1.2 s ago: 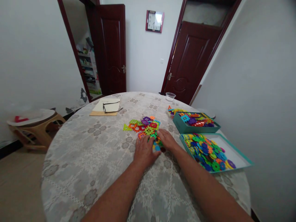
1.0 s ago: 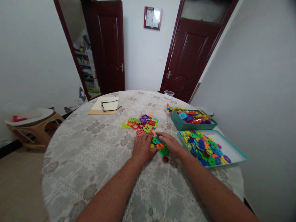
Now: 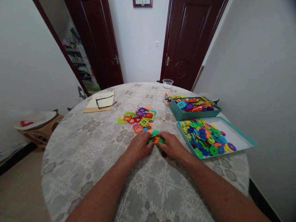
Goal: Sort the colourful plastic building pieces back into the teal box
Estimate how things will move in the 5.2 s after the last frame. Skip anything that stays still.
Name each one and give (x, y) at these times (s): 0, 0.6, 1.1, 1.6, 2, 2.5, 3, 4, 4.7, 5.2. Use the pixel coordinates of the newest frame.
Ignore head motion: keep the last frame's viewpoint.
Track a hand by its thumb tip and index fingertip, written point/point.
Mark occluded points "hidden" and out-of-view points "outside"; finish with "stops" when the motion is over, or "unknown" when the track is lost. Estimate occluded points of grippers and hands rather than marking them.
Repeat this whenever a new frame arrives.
handful of green and orange snowflake discs: (156, 139) (155, 138) (154, 137) (166, 130) (205, 128) hidden hidden hidden hidden hidden
handful of green snowflake discs: hidden hidden hidden (161, 140) (161, 140) (154, 139) (153, 141) (154, 143) (159, 134) (209, 121)
left hand: (152, 143)/(153, 137) (151, 138)/(151, 143) (151, 141)/(154, 141) (153, 145)/(157, 137) (153, 147)/(156, 141) (145, 145)/(145, 139) (144, 145)/(145, 141) (149, 147)/(153, 142) (150, 144)/(155, 133) (151, 147)/(153, 144)
right hand: (158, 142)/(156, 140) (160, 140)/(156, 137) (160, 141)/(154, 137) (169, 133)/(165, 129) (207, 122)/(206, 118) (163, 143)/(166, 142) (161, 147)/(162, 144) (156, 148)/(153, 146) (161, 137)/(162, 137) (208, 122)/(209, 119)

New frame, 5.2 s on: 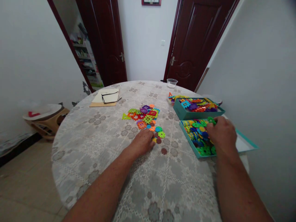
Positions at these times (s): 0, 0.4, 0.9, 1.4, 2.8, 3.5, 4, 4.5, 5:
handful of mixed-colour small discs: (159, 135) (159, 135) (159, 136) (159, 136) (155, 135) (161, 136) (164, 142) stops
left hand: (154, 143)/(156, 140) (153, 142)/(154, 140) (155, 142)/(157, 140) (158, 142)/(159, 141) (152, 139)/(154, 133) (154, 143)/(157, 134) (160, 147)/(159, 140) stops
right hand: (210, 122)/(212, 119) (170, 144)/(170, 142) (164, 149)/(164, 147) (162, 143)/(161, 142) (157, 139)/(152, 131) (164, 133)/(159, 131) (168, 141)/(165, 137) (168, 145)/(164, 140) (166, 148)/(164, 143)

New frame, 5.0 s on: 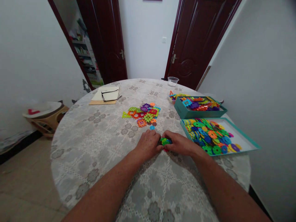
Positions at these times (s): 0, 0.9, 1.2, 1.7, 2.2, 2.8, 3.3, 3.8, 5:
handful of mixed-colour small discs: (165, 142) (199, 123) hidden hidden hidden hidden hidden hidden hidden
handful of orange and blue discs: hidden (153, 134) (153, 135) (152, 137) (152, 137) (151, 137) (152, 135) (153, 134) (198, 120)
left hand: (162, 148)/(160, 141) (165, 152)/(165, 149) (161, 149)/(160, 145) (143, 147)/(145, 142) (146, 145)/(149, 140) (147, 143)/(149, 140) (148, 144)/(150, 142) (147, 143)/(149, 139) (149, 139)/(152, 138)
right hand: (166, 147)/(164, 142) (199, 123)/(195, 117) (168, 147)/(167, 146) (168, 151)/(167, 150) (155, 143)/(155, 144) (155, 138)/(153, 136) (155, 137)/(153, 133) (155, 137)/(154, 133) (198, 122)/(196, 122)

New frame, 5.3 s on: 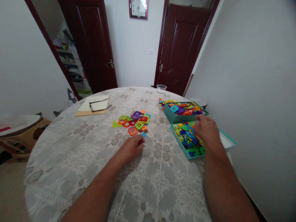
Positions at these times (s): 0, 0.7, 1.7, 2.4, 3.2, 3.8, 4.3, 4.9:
bunch of lime and red square pieces: (132, 122) (132, 122) (137, 123) (145, 133) (149, 134) (150, 133) (154, 131) (150, 133)
left hand: (142, 146)/(144, 145) (137, 137)/(138, 137) (136, 120)/(135, 116) (144, 138)/(143, 132) (144, 136)/(142, 137) (145, 137)/(145, 134) (146, 138)/(147, 137) (147, 139)/(146, 136)
right hand: (198, 121)/(195, 118) (146, 140)/(146, 131) (145, 140)/(147, 128) (147, 138)/(148, 130) (154, 139)/(151, 135) (153, 132)/(153, 136) (159, 126)/(157, 133) (154, 129)/(152, 136)

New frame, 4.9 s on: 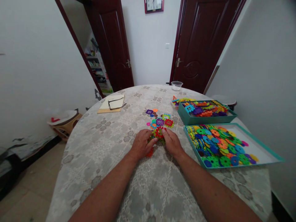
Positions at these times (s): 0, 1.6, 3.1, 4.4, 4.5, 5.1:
bunch of lime and red square pieces: (158, 134) (151, 139) (146, 139) (165, 130) (174, 126) (216, 129)
left hand: (156, 139)/(156, 135) (145, 132)/(145, 131) (145, 131)/(145, 131) (154, 139)/(154, 135) (154, 140)/(154, 136) (142, 137)/(145, 132)
right hand: (163, 130)/(162, 136) (162, 142)/(164, 142) (153, 150)/(152, 149) (165, 135)/(162, 124) (176, 131)/(173, 120) (218, 129)/(218, 121)

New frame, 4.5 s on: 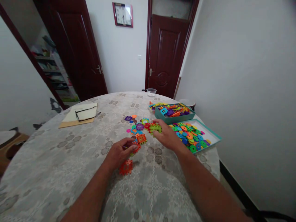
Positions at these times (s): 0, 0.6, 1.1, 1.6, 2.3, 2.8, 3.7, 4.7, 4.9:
bunch of lime and red square pieces: (154, 128) (185, 126) (186, 122) (185, 106) hidden hidden hidden hidden hidden
bunch of orange and lime square pieces: (138, 142) (137, 145) (137, 145) (137, 145) (137, 145) (132, 146) (134, 142) (134, 146) (127, 162)
left hand: (137, 145)/(137, 141) (124, 145)/(127, 140) (130, 149)/(130, 142) (130, 149)/(131, 142) (129, 149)/(131, 141) (126, 146)/(128, 141) (129, 148)/(130, 135) (124, 148)/(127, 137) (123, 148)/(127, 139)
right hand: (156, 132)/(153, 123) (186, 125)/(185, 119) (187, 123)/(185, 117) (182, 107)/(184, 100) (177, 107)/(176, 104) (135, 152)/(130, 143) (140, 142)/(138, 132) (136, 147)/(133, 141) (128, 166)/(122, 160)

